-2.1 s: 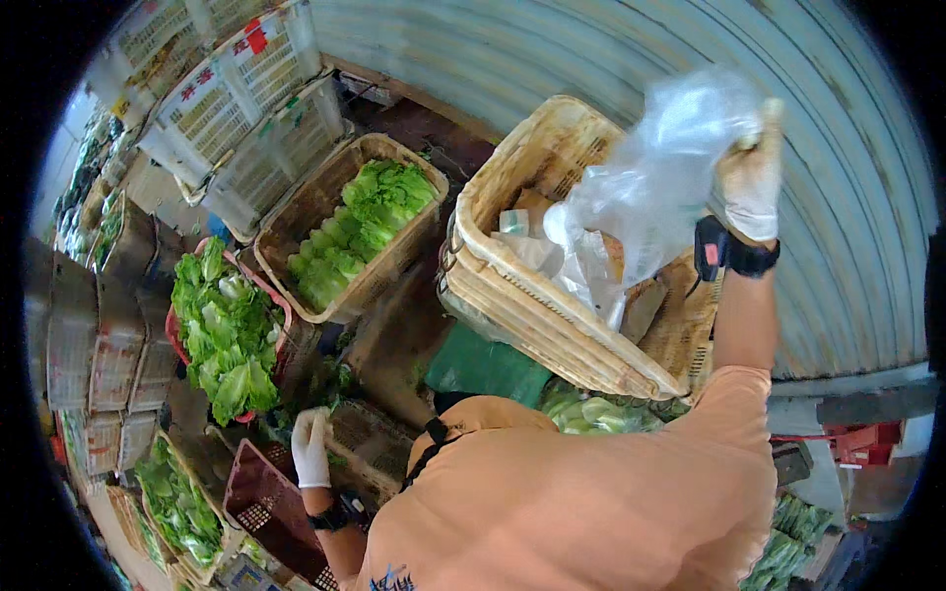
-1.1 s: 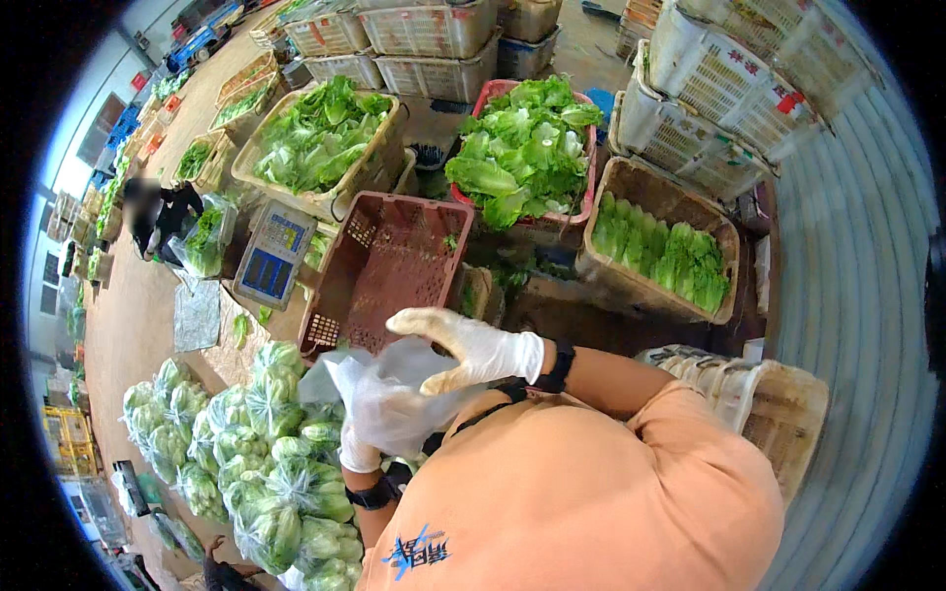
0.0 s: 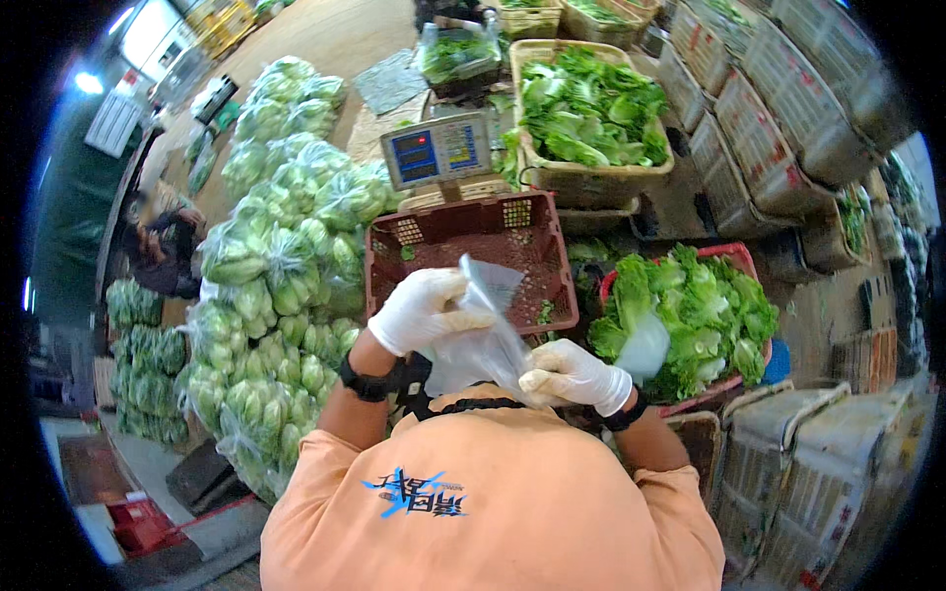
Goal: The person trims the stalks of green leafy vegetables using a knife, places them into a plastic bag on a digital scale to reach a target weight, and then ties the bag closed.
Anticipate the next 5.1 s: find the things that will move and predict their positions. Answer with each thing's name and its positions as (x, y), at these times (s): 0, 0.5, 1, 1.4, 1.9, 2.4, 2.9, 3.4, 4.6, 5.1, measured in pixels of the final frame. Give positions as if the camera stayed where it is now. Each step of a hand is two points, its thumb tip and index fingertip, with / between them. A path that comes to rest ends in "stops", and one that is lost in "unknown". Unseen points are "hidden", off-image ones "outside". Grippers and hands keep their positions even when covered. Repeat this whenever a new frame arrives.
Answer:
clear plastic bag: (480, 337) (693, 325) (659, 313) (421, 260) (406, 278) (369, 252) (417, 292) (425, 310) (451, 272) (486, 295)
left hand: (486, 321)/(485, 292) (430, 356)/(433, 328) (413, 330)/(428, 299) (365, 332)/(375, 327) (276, 330)/(278, 339) (354, 288)/(357, 219) (344, 316)/(358, 317) (330, 337)/(340, 325) (349, 257)/(358, 254) (379, 294)/(393, 293)
right hand: (535, 374)/(544, 384) (769, 404)/(796, 409) (677, 314)/(671, 287) (386, 339)/(387, 325) (564, 209)/(579, 229) (425, 219)/(442, 179) (546, 248)/(548, 249) (577, 274)/(583, 272) (589, 219)/(599, 209) (452, 294)/(454, 290)

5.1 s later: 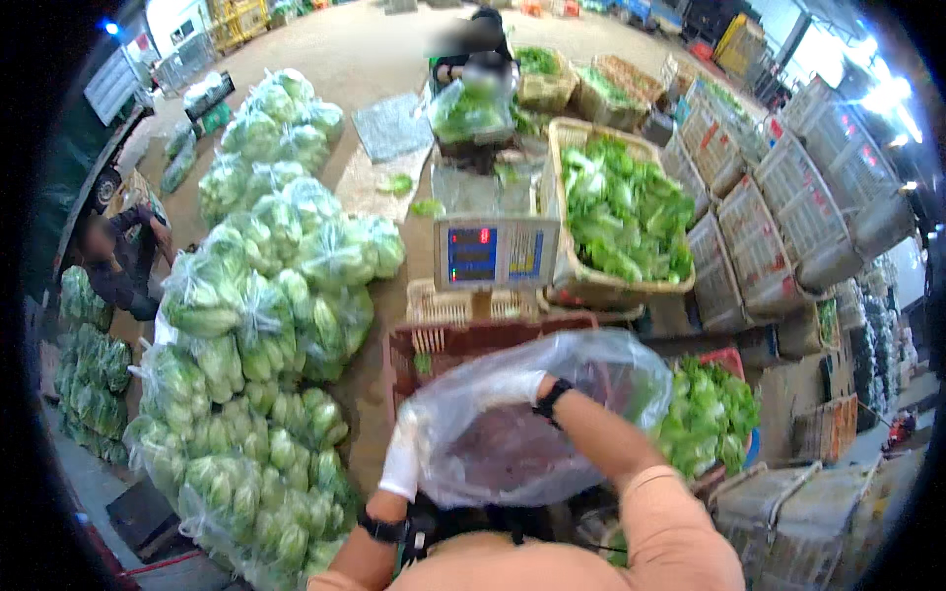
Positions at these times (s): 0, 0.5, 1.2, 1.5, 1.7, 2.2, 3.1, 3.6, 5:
clear plastic bag: (529, 421) (500, 424) (502, 421) (503, 424) (497, 428) (497, 421) (498, 418) (495, 412) (531, 419)
left hand: (411, 416)/(421, 411) (511, 412)/(517, 404) (455, 406)/(454, 398) (487, 442)/(480, 422) (452, 458)/(454, 432) (457, 463)/(470, 437) (444, 395)/(439, 389) (468, 421)/(457, 386) (574, 526)/(571, 499)
right hand: (486, 414)/(481, 405) (496, 372)/(501, 367) (539, 392)/(541, 391) (535, 401)/(536, 397) (532, 405)/(533, 400) (478, 369)/(480, 367) (539, 438)/(542, 429) (528, 415)/(531, 411) (563, 583)/(559, 583)

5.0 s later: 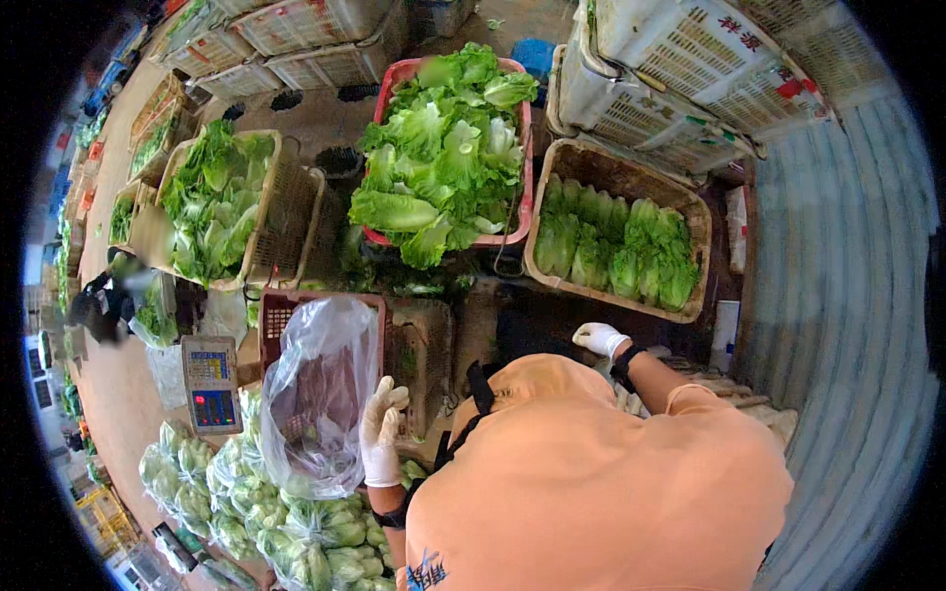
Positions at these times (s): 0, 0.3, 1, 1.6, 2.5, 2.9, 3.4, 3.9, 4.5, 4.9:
small romaine lettuce head: (553, 245) (553, 245) (553, 245) (569, 269) (412, 211) (395, 203) (406, 191) (513, 207) (401, 76) (401, 76)
left hand: (393, 411)/(386, 385) (426, 366)/(416, 355) (445, 307)/(437, 299) (463, 340)/(453, 336) (418, 215)/(424, 204) (366, 208)/(388, 183) (391, 163)/(417, 146) (524, 134)/(526, 122) (399, 151)/(375, 148) (403, 227)/(403, 210)
right hand: (571, 339)/(574, 338) (518, 301)/(534, 308) (536, 300)/(553, 314) (569, 285)/(570, 274) (457, 234)/(444, 175) (439, 155)/(438, 144) (460, 179)/(439, 134) (543, 105)/(530, 97) (573, 118)/(569, 106) (545, 196)/(540, 193)

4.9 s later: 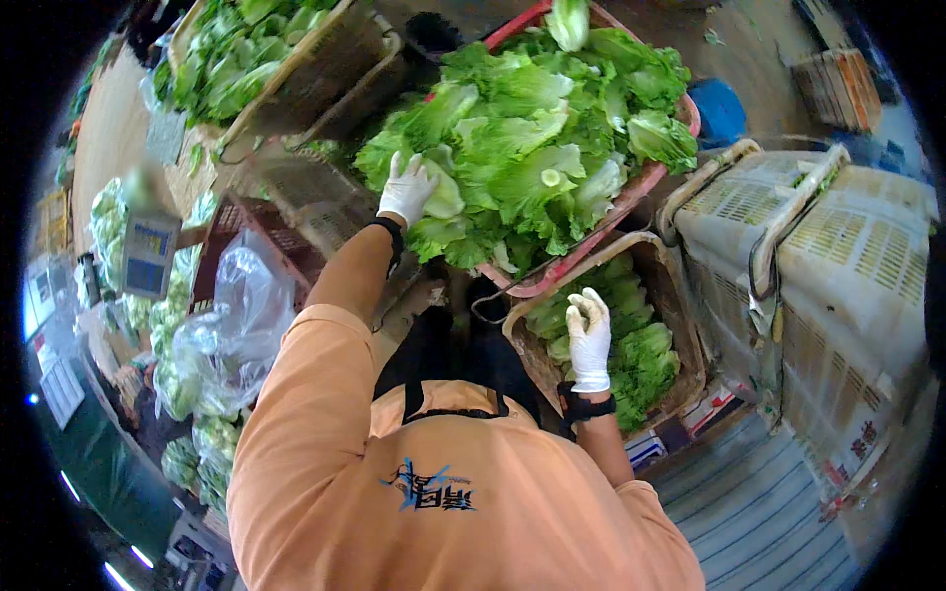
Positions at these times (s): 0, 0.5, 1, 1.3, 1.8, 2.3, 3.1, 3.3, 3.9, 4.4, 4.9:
clear plastic bag: (234, 325) (234, 325) (238, 335) (237, 342) (258, 296) (273, 286) (221, 318) (212, 320) (229, 335) stops
romaine lettuce head: (426, 186) (303, 369) (197, 410) (260, 327) (229, 288) (245, 271) hidden hidden hidden (230, 306) (230, 306)
romaine lettuce head: (578, 342) (578, 342) (578, 342) (578, 342) (578, 342) (578, 342) (578, 342) (577, 337) (588, 331) (449, 458) (398, 396)
knife with yellowish handle: (779, 314) (779, 314) (779, 314) (779, 314) (779, 314) (779, 314) (779, 314) (779, 314) (779, 314) (779, 314) (768, 275)
left hand: (420, 197)/(436, 176) (309, 398)/(311, 275) (221, 424)/(195, 372) (273, 330)/(285, 290) (277, 344)/(245, 315) (292, 257)/(280, 232) (171, 294)/(171, 280) (146, 312)/(145, 299) (316, 397)/(316, 381) (458, 450)/(527, 417) (368, 318)/(425, 269)
right hand: (570, 311)/(572, 301) (382, 381)/(394, 262) (256, 306)/(234, 272) (253, 320)/(247, 313) (257, 247)/(253, 230) (260, 302)/(249, 237) (533, 341)/(536, 345) (522, 330)/(530, 336) (577, 334)/(563, 338) (507, 404)/(499, 403) (772, 296)/(779, 294)

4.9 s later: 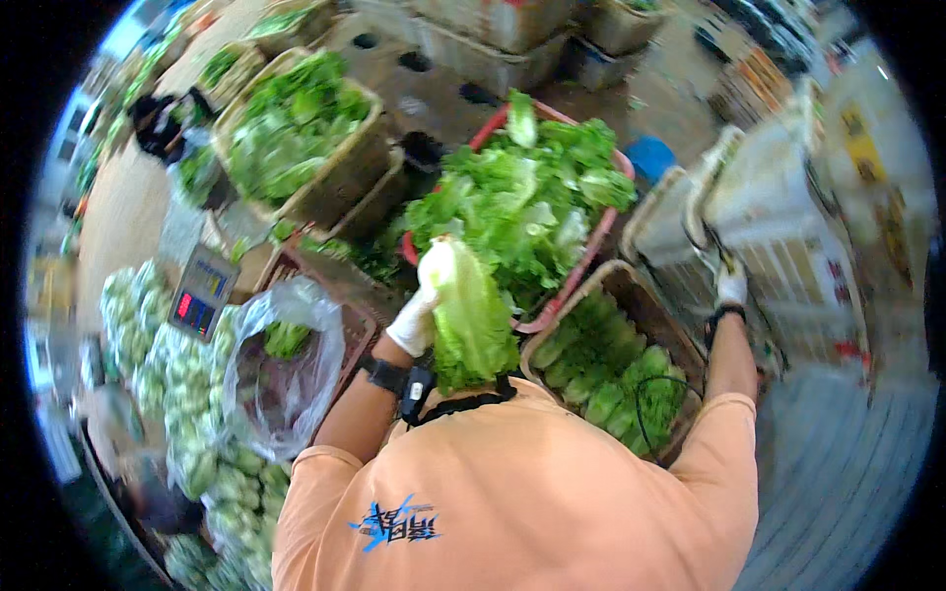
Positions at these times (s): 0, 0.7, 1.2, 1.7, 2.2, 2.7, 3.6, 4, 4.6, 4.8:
romaine lettuce head: (467, 313) (489, 298) (469, 260) (469, 286) (471, 269) (523, 272) (510, 278) (491, 274) (479, 277) (488, 286)
knife with yellowish handle: (715, 248) (718, 249) (581, 201) (489, 226) (566, 199) (577, 188) (513, 168) (466, 172) (490, 207) (498, 219)
left hand: (433, 292)/(463, 275) (459, 276)/(485, 256) (473, 239)/(472, 206) (481, 265)/(482, 237) (478, 248)/(471, 215) (509, 213)/(503, 206) (510, 243)/(511, 214) (473, 235)/(486, 212) (476, 236)/(484, 214) (488, 241)/(494, 228)
right hand: (723, 260)/(730, 259) (728, 274)/(735, 265) (583, 245)/(583, 233) (516, 239)/(517, 219) (565, 233)/(568, 231) (548, 229)/(559, 222) (516, 217)/(533, 201) (495, 211)/(500, 192) (530, 215)/(524, 197) (544, 227)/(534, 207)

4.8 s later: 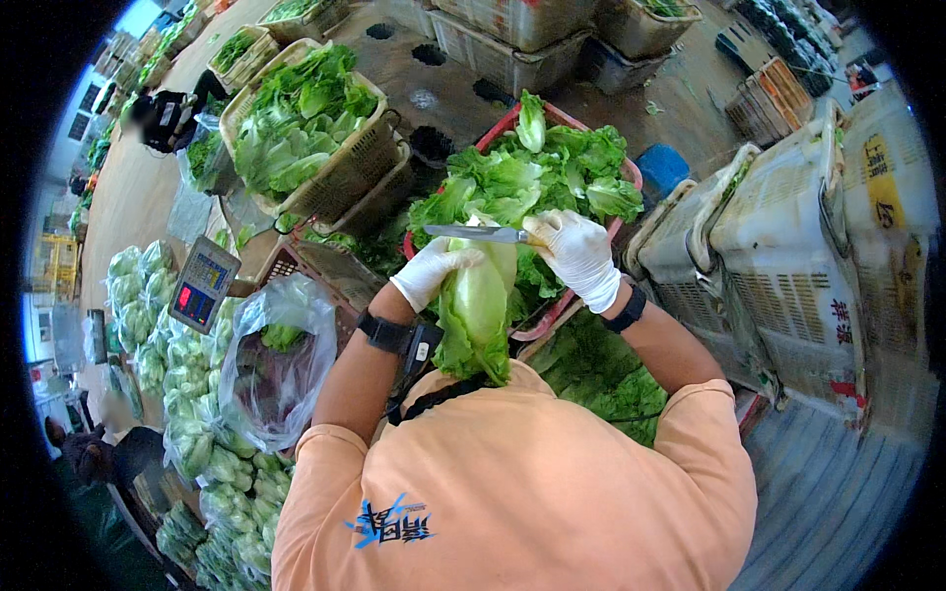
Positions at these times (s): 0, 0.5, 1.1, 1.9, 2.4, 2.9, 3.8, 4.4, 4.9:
romaine lettuce head: (477, 300) (486, 292) (472, 302) (480, 305) (519, 251) (552, 269) (481, 267) (478, 280) (467, 290)
knife with yellowish handle: (491, 233) (549, 203) (554, 173) (527, 241) (564, 212) (572, 170) (504, 208) (460, 217) (513, 181)
left hand: (479, 257)/(488, 241) (474, 267)/(486, 231) (455, 268)/(489, 244) (487, 283)/(495, 258) (539, 249)/(509, 192) (518, 270)/(512, 227) (460, 261)/(472, 237) (486, 280)/(469, 227) (454, 278)/(475, 264)
right hand: (538, 243)/(529, 223) (548, 242)/(552, 238) (556, 197)/(560, 183) (560, 266)/(562, 257) (534, 274)/(537, 235) (570, 242)/(538, 233) (511, 248)/(530, 235) (478, 250)/(503, 230) (496, 233)/(519, 218)

